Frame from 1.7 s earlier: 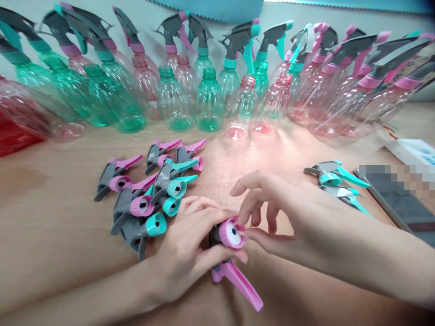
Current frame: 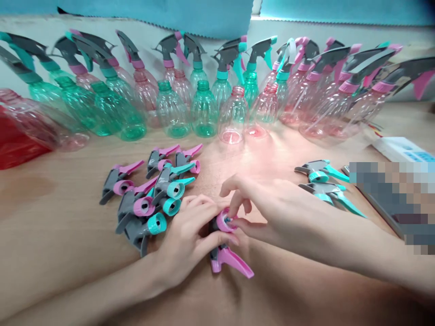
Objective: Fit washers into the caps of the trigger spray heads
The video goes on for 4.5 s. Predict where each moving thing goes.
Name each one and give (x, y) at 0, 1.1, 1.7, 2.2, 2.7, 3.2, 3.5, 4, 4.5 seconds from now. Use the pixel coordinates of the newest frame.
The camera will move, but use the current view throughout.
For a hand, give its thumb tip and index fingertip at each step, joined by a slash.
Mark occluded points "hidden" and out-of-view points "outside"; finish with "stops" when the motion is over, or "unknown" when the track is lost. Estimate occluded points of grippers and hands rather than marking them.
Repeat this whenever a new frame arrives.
pink and gray spray head: (222, 243) (313, 196) hidden hidden hidden (288, 180) stops
teal and gray spray head: (168, 178) (168, 178) (163, 187) (176, 185) (227, 222) (223, 220) (222, 217) (218, 217) (217, 211)
white washer: hidden hidden hidden (184, 188) (237, 227) (233, 226) (231, 224) (228, 219) (225, 215)
left hand: (234, 233)/(230, 228) (345, 189)/(330, 177) (167, 200)/(174, 182) (179, 195)/(184, 182) (234, 237)/(238, 219) (233, 236)/(236, 224) (221, 226)/(229, 219) (221, 224)/(227, 220) (230, 225)/(227, 208)
right hand: (235, 225)/(224, 207) (320, 154)/(313, 137) unknown

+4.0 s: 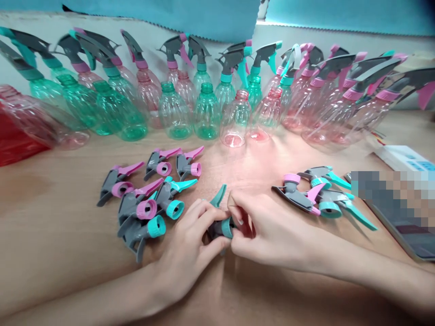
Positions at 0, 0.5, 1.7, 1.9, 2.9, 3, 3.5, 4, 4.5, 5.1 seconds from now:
teal and gray spray head: (220, 224) (219, 214) (222, 218) (224, 221) (224, 231) (225, 232) (230, 235) (219, 218) stops
white washer: (230, 226) (227, 221) (228, 226) (232, 232) hidden hidden (241, 248) (268, 184) (225, 222) (227, 222)
left hand: (223, 231)/(229, 227) (232, 232)/(230, 214) (230, 235)/(229, 224) (235, 239)/(234, 234) (238, 252)/(242, 244) (238, 253)/(244, 244) (241, 255)/(241, 249) (232, 237)/(233, 221) (231, 232)/(230, 217) (234, 239)/(232, 217)
right hand: (241, 237)/(243, 228) (243, 226)/(240, 236) (231, 236)/(227, 227) (235, 241)/(233, 238) (247, 242)/(240, 259) (247, 247)/(245, 263) (238, 244)/(237, 260) (277, 187)/(265, 184) (235, 234)/(231, 238) (245, 226)/(224, 183)

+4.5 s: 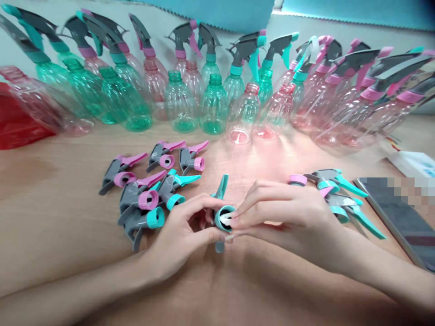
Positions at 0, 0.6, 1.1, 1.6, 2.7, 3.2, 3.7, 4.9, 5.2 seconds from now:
teal and gray spray head: (220, 214) (222, 215) (222, 216) (224, 217) (225, 211) (266, 210) hidden hidden hidden
teal and gray spray head: (170, 189) (170, 189) (170, 189) (170, 189) (170, 189) (170, 189) (170, 189) (209, 210) (224, 216)
white washer: (228, 219) (229, 219) (230, 223) (230, 223) (228, 216) (262, 211) hidden hidden hidden
white washer: hidden hidden hidden hidden hidden hidden hidden (217, 211) (232, 216)
left hand: (232, 229)/(232, 214) (235, 236)/(234, 214) (236, 238)/(235, 220) (236, 236)/(235, 221) (232, 228)/(230, 220) (265, 222)/(263, 209) (338, 194)/(344, 196) (215, 220)/(225, 202) (227, 226)/(241, 204)
right hand: (237, 232)/(233, 236) (248, 224)/(228, 179) (251, 228)/(226, 177) (246, 226)/(223, 185) (242, 217)/(228, 215) (276, 209)/(274, 209) (365, 181)/(339, 181) (252, 206)/(248, 205) (251, 219)/(247, 216)

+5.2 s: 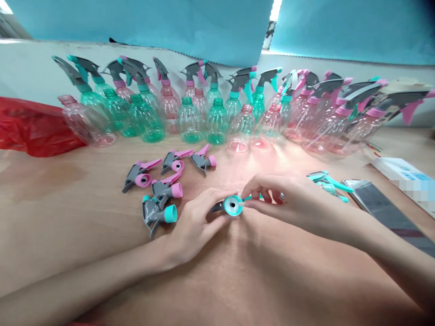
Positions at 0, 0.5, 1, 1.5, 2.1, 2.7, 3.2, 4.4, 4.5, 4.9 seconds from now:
teal and gray spray head: (226, 206) (222, 210) (228, 213) (230, 214) (231, 217) (224, 208) stops
white washer: (233, 206) (232, 212) (235, 214) hidden hidden (241, 205) (235, 207) (232, 206) stops
left hand: (229, 215)/(240, 194) (234, 221)/(233, 200) (233, 223)/(238, 209) (233, 221)/(236, 212) (235, 223)/(240, 220) (229, 214)/(236, 199) (233, 216)/(238, 198) stops
right hand: (247, 205)/(245, 204) (236, 218)/(246, 212) (234, 226)/(252, 218) (243, 227)/(252, 220) (250, 226)/(242, 220) (245, 206)/(247, 206) (247, 204)/(240, 208) (246, 213)/(237, 211) (245, 213)/(236, 211) (246, 207)/(239, 210)

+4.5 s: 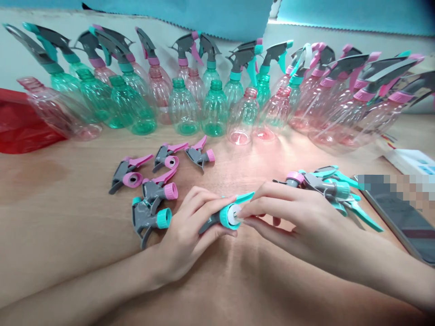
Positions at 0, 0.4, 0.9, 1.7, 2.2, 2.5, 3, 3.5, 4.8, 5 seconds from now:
teal and gray spray head: (223, 216) (224, 218) (224, 218) (228, 220) (228, 222) (227, 221) (235, 229) (337, 213) (338, 181) (338, 181)
white washer: (234, 215) (233, 217) (232, 218) (235, 221) (235, 222) (234, 222) (245, 231) hidden hidden hidden
left hand: (234, 228)/(239, 203) (234, 227)/(238, 204) (235, 228)/(240, 204) (236, 227)/(249, 205) (233, 226)/(245, 206) (234, 225)/(242, 207) (235, 232)/(237, 217) (275, 246)/(286, 203) (156, 200)/(160, 189) (153, 203)/(158, 191)
right hand: (250, 223)/(238, 220) (250, 215)/(242, 218) (248, 222)/(237, 219) (251, 222)/(245, 225) (247, 227)/(239, 232) (246, 225)/(245, 233) (244, 255)/(241, 223) (358, 232)/(351, 205) (212, 170)/(207, 153) (206, 167)/(203, 155)

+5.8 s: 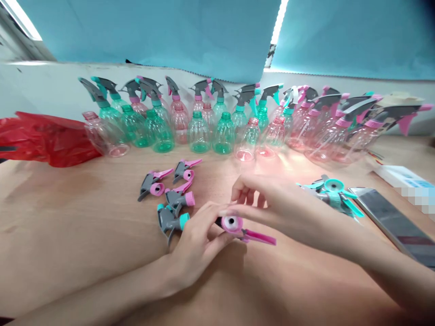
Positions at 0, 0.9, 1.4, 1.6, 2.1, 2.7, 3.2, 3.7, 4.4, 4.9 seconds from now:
pink and gray spray head: (230, 225) (226, 230) (228, 231) (229, 230) (233, 242) (231, 241) (226, 230) (227, 231) (225, 232) (226, 235)
white washer: (232, 222) (230, 231) (234, 231) hidden hidden hidden (244, 224) (239, 226) (233, 229) (231, 227)
left hand: (235, 229)/(239, 218) (232, 234)/(234, 235) (231, 230)/(232, 234) (230, 230)/(234, 228) (232, 241)/(238, 236) (232, 243)/(240, 232) (235, 239)/(238, 216) (237, 240)/(241, 220) (232, 244)/(235, 228) (231, 248)/(235, 233)
right hand: (230, 212)/(239, 211) (237, 240)/(238, 231) (240, 239)/(241, 227) (246, 238)/(243, 227) (257, 236)/(248, 245) (256, 236)/(252, 249) (259, 216)/(269, 224) (241, 221)/(249, 219) (242, 226)/(244, 226) (255, 231)/(252, 228)

